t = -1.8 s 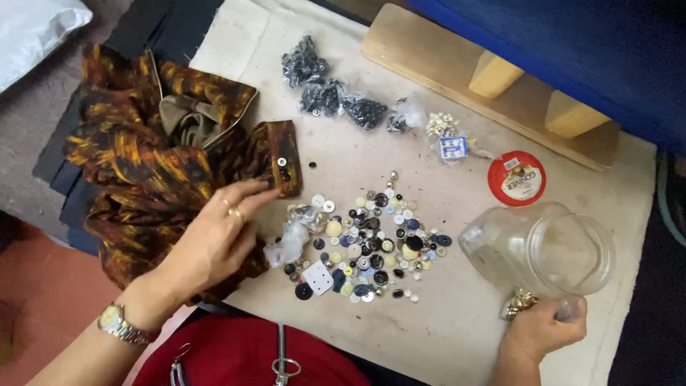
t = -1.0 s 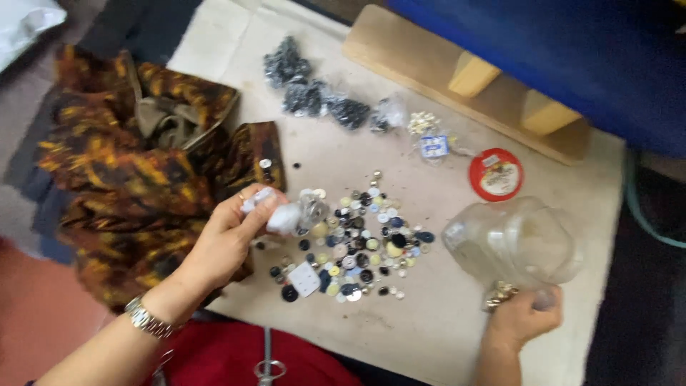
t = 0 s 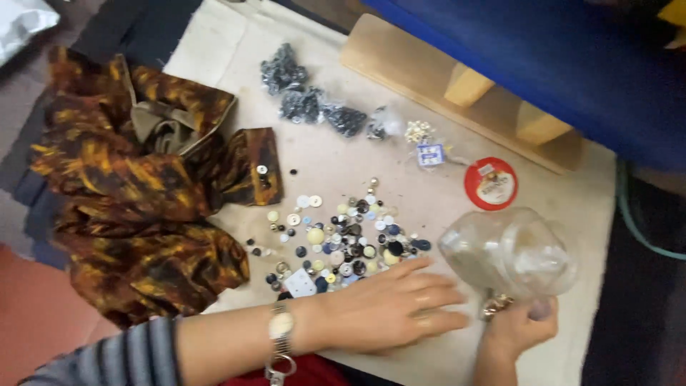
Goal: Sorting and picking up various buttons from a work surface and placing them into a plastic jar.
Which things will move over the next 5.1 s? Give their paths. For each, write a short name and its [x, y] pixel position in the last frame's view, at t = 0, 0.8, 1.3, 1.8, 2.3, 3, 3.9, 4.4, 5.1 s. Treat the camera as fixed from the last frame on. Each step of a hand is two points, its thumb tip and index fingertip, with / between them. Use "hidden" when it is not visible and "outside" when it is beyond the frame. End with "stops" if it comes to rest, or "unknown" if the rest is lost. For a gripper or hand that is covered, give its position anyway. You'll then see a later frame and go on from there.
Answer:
left hand: [436, 316]/[470, 312] [232, 252]/[236, 247] [288, 240]/[288, 231] [301, 237]/[299, 238] [311, 151]/[304, 159] [367, 222]/[368, 227] [259, 262]/[254, 246] [257, 260]/[257, 250] [308, 242]/[309, 240]
right hand: [528, 296]/[524, 297] [535, 294]/[533, 291] [532, 294]/[533, 294] [534, 295]/[529, 297] [531, 291]/[526, 298] [530, 292]/[538, 295] [536, 289]/[532, 290] stops

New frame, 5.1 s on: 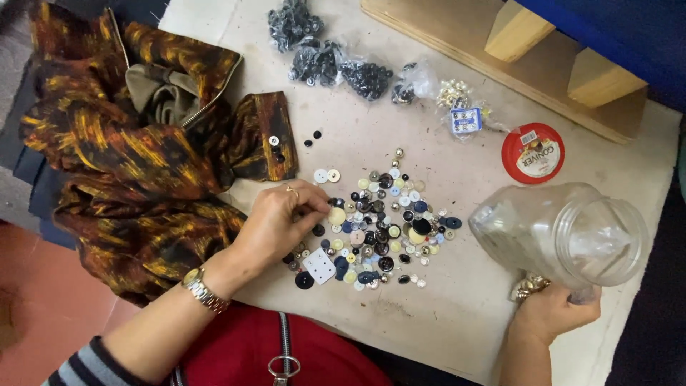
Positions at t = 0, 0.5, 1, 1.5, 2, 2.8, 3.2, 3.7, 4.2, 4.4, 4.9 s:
left hand: [327, 216]/[329, 214] [313, 222]/[312, 220] [336, 207]/[334, 200] [356, 218]/[360, 214] [371, 237]/[372, 232] [364, 227]/[366, 222] [387, 239]/[391, 232] [387, 242]/[390, 234] [296, 205]/[299, 203] [286, 205]/[285, 202] [290, 208]/[287, 200]
right hand: [570, 270]/[570, 269] [568, 269]/[569, 272] [563, 275]/[587, 283] [566, 270]/[566, 270] [565, 274]/[581, 262] [565, 273]/[578, 262] [562, 273]/[575, 264] [562, 272]/[574, 262] [566, 271]/[577, 271] [567, 270]/[578, 270] [570, 273]/[585, 277]

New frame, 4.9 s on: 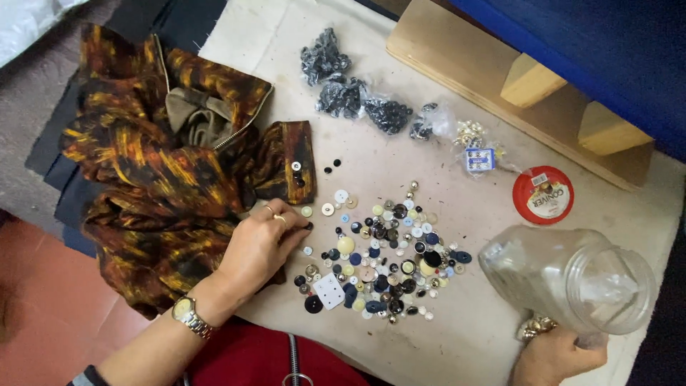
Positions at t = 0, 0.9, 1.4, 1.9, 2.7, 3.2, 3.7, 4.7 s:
small black button: [309, 226] [301, 204] [297, 192] [294, 192] [342, 184] [372, 179] stops
left hand: [307, 232]/[305, 224] [317, 236]/[312, 235] [289, 188]/[290, 188] [283, 185]/[290, 185] [353, 184]/[361, 192] [309, 189]/[303, 179] [293, 190]/[294, 191] [329, 143]/[327, 146]
right hand: [578, 316]/[592, 321] [582, 311]/[593, 328] [583, 299]/[574, 306] [594, 307]/[595, 321] [581, 297]/[569, 300] [576, 319]/[585, 320] [574, 310]/[572, 323] [575, 313]/[574, 312]

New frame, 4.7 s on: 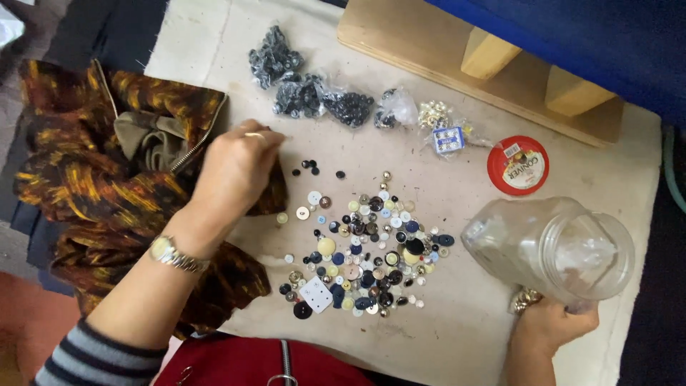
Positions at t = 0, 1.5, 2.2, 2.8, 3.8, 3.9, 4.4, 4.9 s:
left hand: [286, 145]/[285, 149] [350, 178]/[353, 173] [363, 297]/[367, 242] [358, 318]/[366, 321] [390, 329]/[406, 290] [389, 326]/[400, 285] [407, 323]/[412, 266] [387, 290]/[399, 261]
right hand: [562, 277]/[562, 277] [554, 276]/[572, 266] [559, 281]/[559, 277] [562, 280]/[563, 278] [562, 280]/[562, 275] [564, 284]/[558, 281] [566, 286]/[567, 309] [566, 282]/[559, 299]

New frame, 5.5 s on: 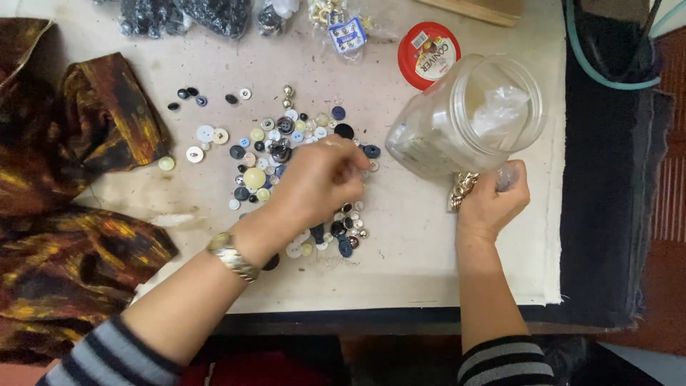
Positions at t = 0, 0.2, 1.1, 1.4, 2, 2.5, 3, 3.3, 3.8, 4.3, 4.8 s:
handful of clear buttons: hidden hidden hidden hidden hidden hidden hidden hidden [313, 143] [295, 177] [267, 189]
left hand: [357, 182]/[365, 167] [345, 169]/[364, 168] [346, 194]/[350, 188] [378, 234]/[372, 200] [364, 216]/[376, 197] [368, 190]/[378, 182] [351, 140]/[356, 138] [354, 146]/[349, 137] [328, 119]/[344, 132] [282, 142]/[333, 137] [262, 158]/[296, 149]

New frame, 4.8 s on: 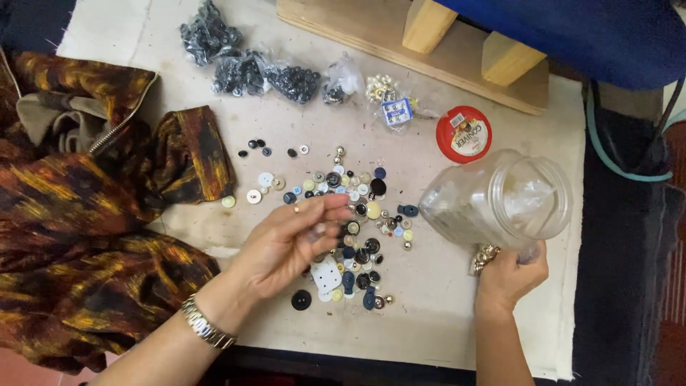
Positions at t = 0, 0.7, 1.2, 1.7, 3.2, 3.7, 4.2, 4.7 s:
handful of clear buttons: [315, 233] hidden hidden hidden [285, 225] [279, 227] [281, 231] hidden
left hand: [316, 206]/[344, 200] [344, 186]/[348, 182] [350, 196]/[352, 189] [307, 162]/[320, 188] [273, 183]/[322, 185] [274, 185]/[320, 192] [287, 200]/[314, 193] [316, 227]/[314, 217]

